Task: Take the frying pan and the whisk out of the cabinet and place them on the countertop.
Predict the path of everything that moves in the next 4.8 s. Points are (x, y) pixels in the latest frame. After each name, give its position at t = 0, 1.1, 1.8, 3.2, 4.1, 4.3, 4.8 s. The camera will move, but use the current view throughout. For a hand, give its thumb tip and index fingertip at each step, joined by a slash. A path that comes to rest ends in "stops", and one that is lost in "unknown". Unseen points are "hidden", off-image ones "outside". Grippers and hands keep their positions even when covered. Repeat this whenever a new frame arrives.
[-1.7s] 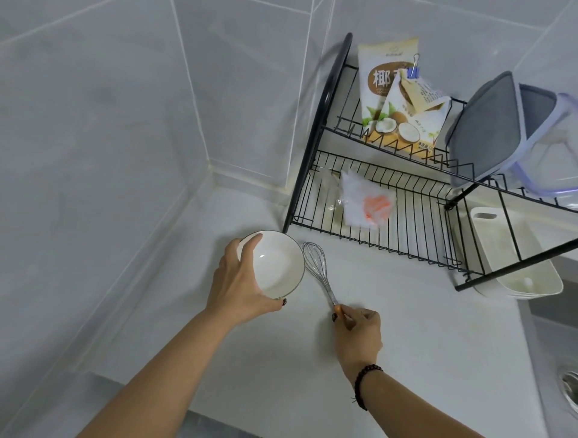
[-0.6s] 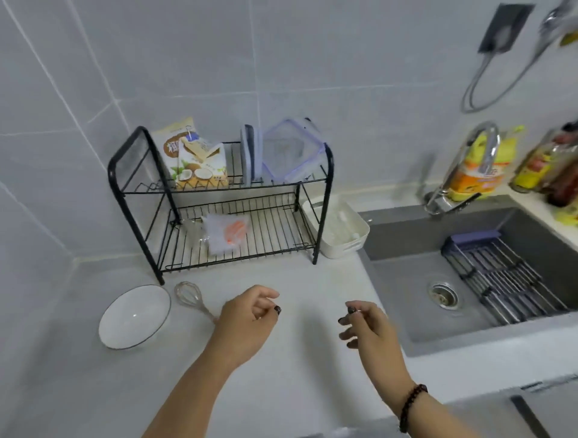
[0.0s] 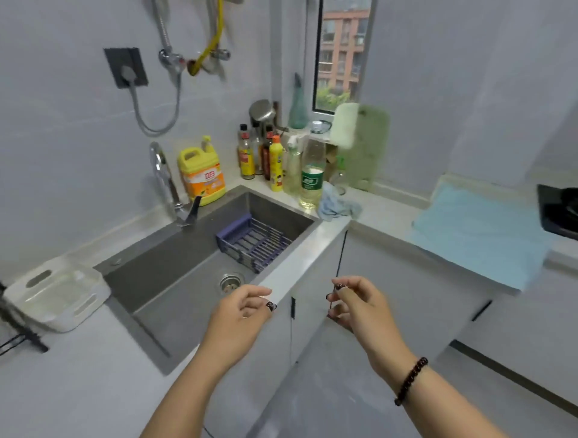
left hand: (272, 312)/(272, 297) outside outside outside unknown
right hand: (339, 291)/(330, 283) outside outside outside unknown

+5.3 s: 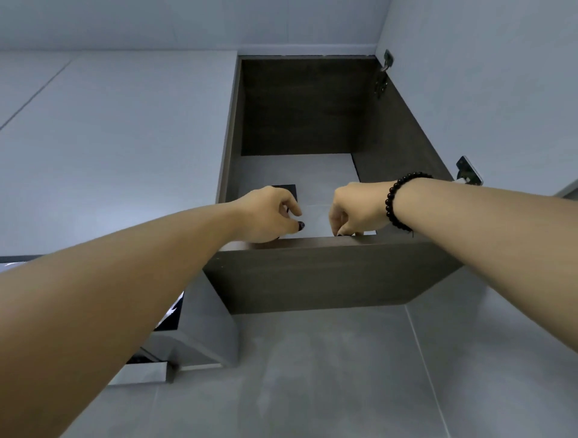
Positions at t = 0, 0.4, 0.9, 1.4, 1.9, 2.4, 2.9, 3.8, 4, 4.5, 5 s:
black two-handled frying pan: hidden hidden (328, 230) (328, 225) (329, 200) (325, 103) outside hidden hidden hidden hidden
white cabinet door: (492, 95) (492, 95) (492, 95) (492, 95) (492, 95) (492, 95) (492, 95) (492, 95) (492, 95) outside outside
left hand: (301, 225)/(304, 215) (302, 228)/(305, 230) (299, 228)/(304, 228) (304, 214)/(306, 213) (297, 163)/(295, 166) (295, 82)/(288, 83) outside unknown
right hand: (336, 229)/(337, 237) (350, 219)/(354, 225) (362, 211)/(361, 217) (360, 226)/(362, 225) (356, 163)/(355, 162) (391, 41)/(390, 46) outside unknown

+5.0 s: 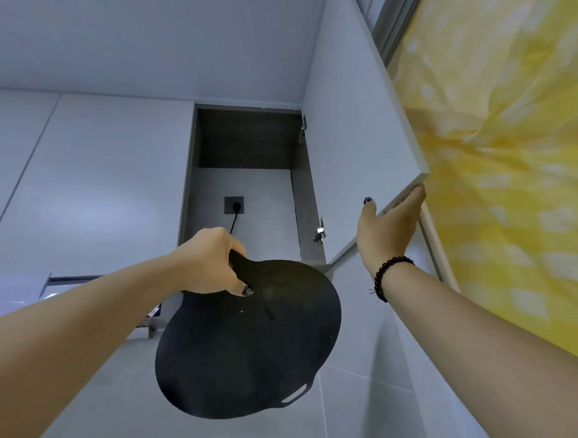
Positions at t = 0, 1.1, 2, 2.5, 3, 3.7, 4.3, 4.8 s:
black two-handled frying pan: (248, 339) (151, 357) (116, 387) (109, 397) outside hidden hidden hidden
white cabinet door: (357, 140) (245, 196) (246, 218) (251, 232) (251, 232) hidden hidden hidden
left hand: (247, 289)/(249, 274) (153, 310)/(150, 296) (121, 341)/(117, 323) (105, 361)/(97, 347) outside unknown
right hand: (372, 198)/(415, 184) (183, 261)/(195, 236) (180, 284)/(194, 258) (173, 291)/(181, 296) (171, 369)/(180, 356) unknown

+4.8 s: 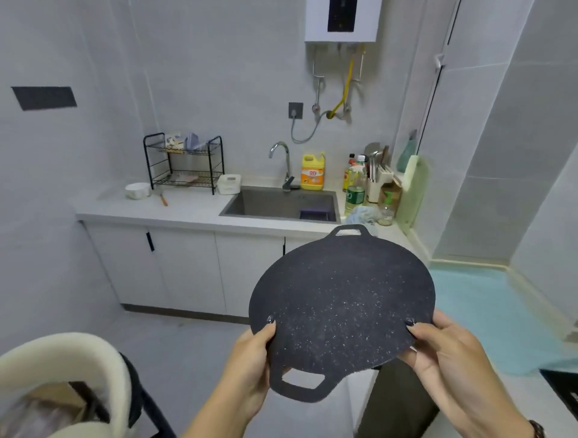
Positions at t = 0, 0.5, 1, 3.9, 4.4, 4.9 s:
black two-handled frying pan: (341, 304) (289, 247) (230, 239) hidden (178, 220) (177, 221)
left hand: (278, 325)/(291, 325) (254, 242)/(259, 238) (198, 231)/(198, 228) unknown
right hand: (405, 327)/(390, 302) (327, 239)/(321, 225) (258, 229)/(255, 218) unknown

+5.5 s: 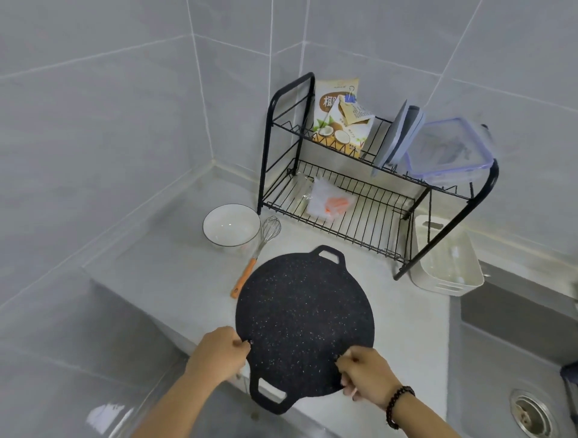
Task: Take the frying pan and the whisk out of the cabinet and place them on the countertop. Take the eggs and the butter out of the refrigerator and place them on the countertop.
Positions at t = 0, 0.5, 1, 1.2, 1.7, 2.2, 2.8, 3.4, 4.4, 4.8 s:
left hand: (249, 342)/(239, 355) (275, 427)/(279, 426) outside outside unknown
right hand: (340, 361)/(343, 372) (338, 380)/(332, 389) outside outside unknown

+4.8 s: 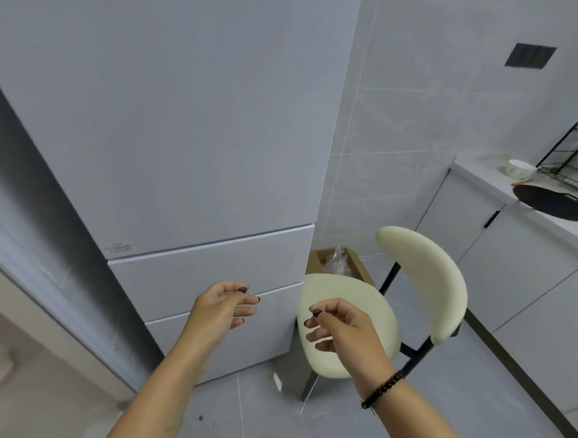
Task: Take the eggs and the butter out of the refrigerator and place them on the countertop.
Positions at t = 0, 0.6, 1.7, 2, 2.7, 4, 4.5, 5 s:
white refrigerator door: (185, 122) (193, 79) (190, 56) (207, 63) (444, 107) (515, 37) stops
left hand: (240, 291)/(246, 288) (105, 193)/(35, 176) (22, 216)/(47, 216) (60, 263)/(76, 281) (255, 364)/(277, 370) (396, 189)/(416, 164) (405, 213)/(428, 193) outside
right hand: (317, 315)/(308, 313) (229, 270)/(218, 264) (89, 223)/(77, 211) (84, 249)/(81, 214) (527, 383)/outside (501, 253)/(470, 236) (430, 193)/(430, 178) outside

